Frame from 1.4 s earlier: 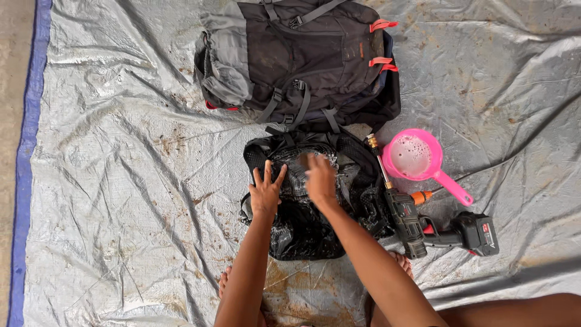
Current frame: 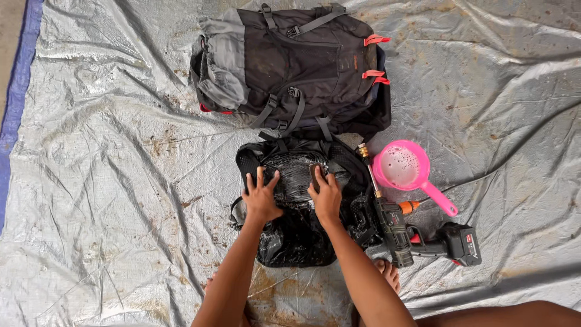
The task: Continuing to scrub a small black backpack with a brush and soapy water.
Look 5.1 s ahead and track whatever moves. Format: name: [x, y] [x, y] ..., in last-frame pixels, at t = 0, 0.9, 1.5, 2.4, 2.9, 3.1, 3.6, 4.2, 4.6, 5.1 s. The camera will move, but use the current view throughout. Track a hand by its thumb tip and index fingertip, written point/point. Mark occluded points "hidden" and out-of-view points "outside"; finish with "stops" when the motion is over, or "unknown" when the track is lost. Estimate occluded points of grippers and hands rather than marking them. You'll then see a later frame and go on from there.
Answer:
small brown scrub brush: [317, 174] [312, 192] [322, 184] [290, 179] [299, 177] [311, 174] [299, 172] [283, 186] [305, 174] [326, 187]
left hand: [282, 214]/[277, 173] [303, 239]/[297, 198] [294, 220]/[283, 183] [294, 222]/[282, 182] [291, 224]/[280, 186] [291, 222]/[279, 189] stops
right hand: [313, 185]/[317, 168] [313, 204]/[308, 184] [322, 196]/[321, 181] [297, 185]/[285, 174] [305, 185]/[295, 172] [313, 179]/[310, 169] [301, 182]/[294, 171] [284, 193]/[280, 183] [301, 181]/[302, 175] [323, 200]/[324, 182]

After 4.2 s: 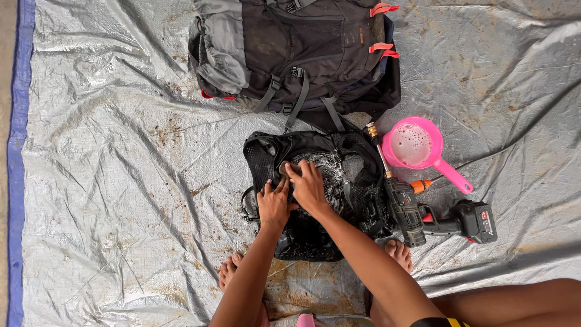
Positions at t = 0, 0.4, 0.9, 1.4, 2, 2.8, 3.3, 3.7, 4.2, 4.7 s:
small brown scrub brush: [290, 170] [312, 157] [335, 169] [320, 166] [333, 164] [310, 166] [298, 172] [313, 168] [313, 169] [307, 170]
left hand: [298, 208]/[287, 179] [299, 207]/[288, 177] [299, 206]/[288, 176] [297, 207]/[288, 176] [302, 202]/[304, 167] [294, 200]/[300, 182] [293, 200]/[300, 183] [293, 203]/[300, 183] [292, 204]/[299, 183] [294, 185]/[292, 174]
right hand: [292, 178]/[288, 167] [308, 165]/[309, 158] [332, 183]/[332, 165] [320, 175]/[314, 164] [331, 171]/[329, 160] [313, 182]/[312, 160] [304, 180]/[293, 173] [316, 178]/[309, 168] [311, 167]/[311, 169] [310, 182]/[303, 170]

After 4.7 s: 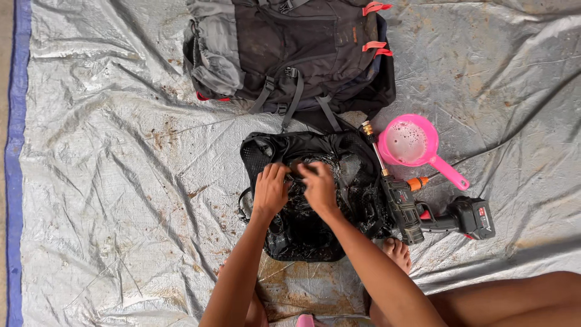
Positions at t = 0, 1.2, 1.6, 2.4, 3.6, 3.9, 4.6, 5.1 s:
small brown scrub brush: [303, 169] [330, 148] [335, 158] [342, 154] [297, 169] [307, 180] [300, 172] [314, 162]
left hand: [291, 184]/[288, 173] [287, 156]/[290, 160] [294, 178]/[290, 171] [301, 186]/[304, 152] [299, 190]/[286, 171] [300, 193]/[288, 166] stops
right hand: [307, 180]/[300, 169] [335, 159]/[323, 146] [326, 169]/[328, 158] [330, 161]/[344, 148] [297, 176]/[297, 161] [308, 186]/[307, 172] [304, 181]/[300, 164] [325, 172]/[314, 157]

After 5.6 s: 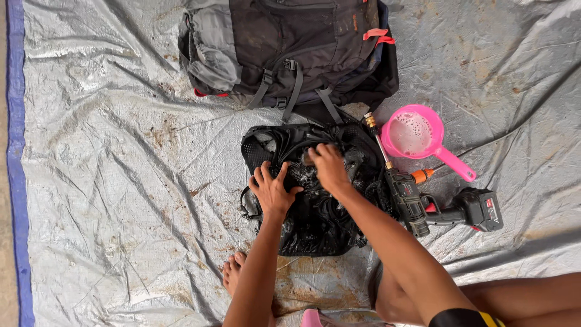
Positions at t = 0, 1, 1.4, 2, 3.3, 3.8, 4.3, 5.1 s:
small brown scrub brush: [312, 157] [296, 171] [301, 170] [302, 173] [305, 173] [292, 169] [292, 156] [314, 144]
left hand: [301, 187]/[285, 162] [300, 187]/[284, 164] [299, 188]/[285, 163] [300, 191]/[286, 163] [302, 190]/[286, 163] [301, 194]/[285, 178] [300, 194]/[274, 165] [300, 191]/[283, 161]
right hand: [320, 163]/[311, 151] [305, 172]/[296, 164] [302, 174]/[294, 163] [303, 175]/[294, 168] [313, 175]/[306, 168] [301, 172]/[291, 163] [293, 165]/[287, 153] [317, 149]/[308, 138]

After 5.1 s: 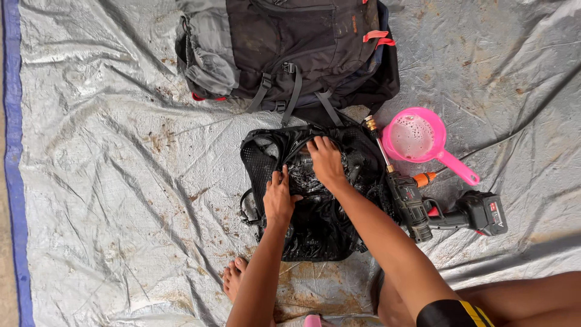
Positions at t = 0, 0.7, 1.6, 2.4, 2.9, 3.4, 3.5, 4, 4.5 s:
small brown scrub brush: [315, 148] [308, 149] [315, 152] [284, 164] [322, 139] [322, 143] [331, 137] [322, 151] [343, 127]
left hand: [301, 197]/[284, 166] [302, 199]/[279, 160] [300, 198]/[279, 160] [294, 198]/[281, 169] [301, 178]/[286, 165] [288, 146]/[287, 143] [289, 149]/[287, 151] [292, 138]/[292, 143] [293, 141]/[287, 144]
right hand: [318, 154]/[309, 143] [316, 155]/[308, 143] [318, 158]/[315, 149] [290, 171]/[285, 158] [320, 147]/[325, 127] [329, 154]/[330, 141] [340, 153]/[336, 149] [330, 155]/[329, 145] [341, 144]/[345, 130]

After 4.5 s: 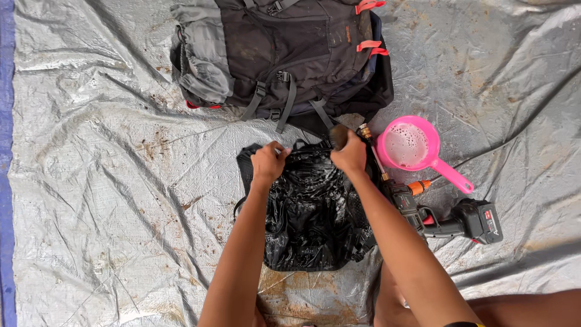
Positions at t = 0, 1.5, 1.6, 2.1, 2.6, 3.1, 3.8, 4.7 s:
small brown scrub brush: [339, 136] [303, 148] [302, 147] [305, 148] [290, 162] [287, 171] [300, 160] [335, 150]
left hand: [288, 150]/[282, 153] [295, 182]/[273, 152] [296, 184]/[273, 153] [296, 186]/[273, 153] [296, 187]/[274, 152] [293, 187]/[273, 152] [297, 187]/[273, 153] [329, 192]/[320, 144]
right hand: [337, 153]/[341, 139] [309, 157]/[302, 143] [307, 153]/[304, 140] [301, 163]/[308, 147] [292, 164]/[300, 149] [288, 176]/[287, 167] [299, 168]/[298, 156] [329, 158]/[339, 138]

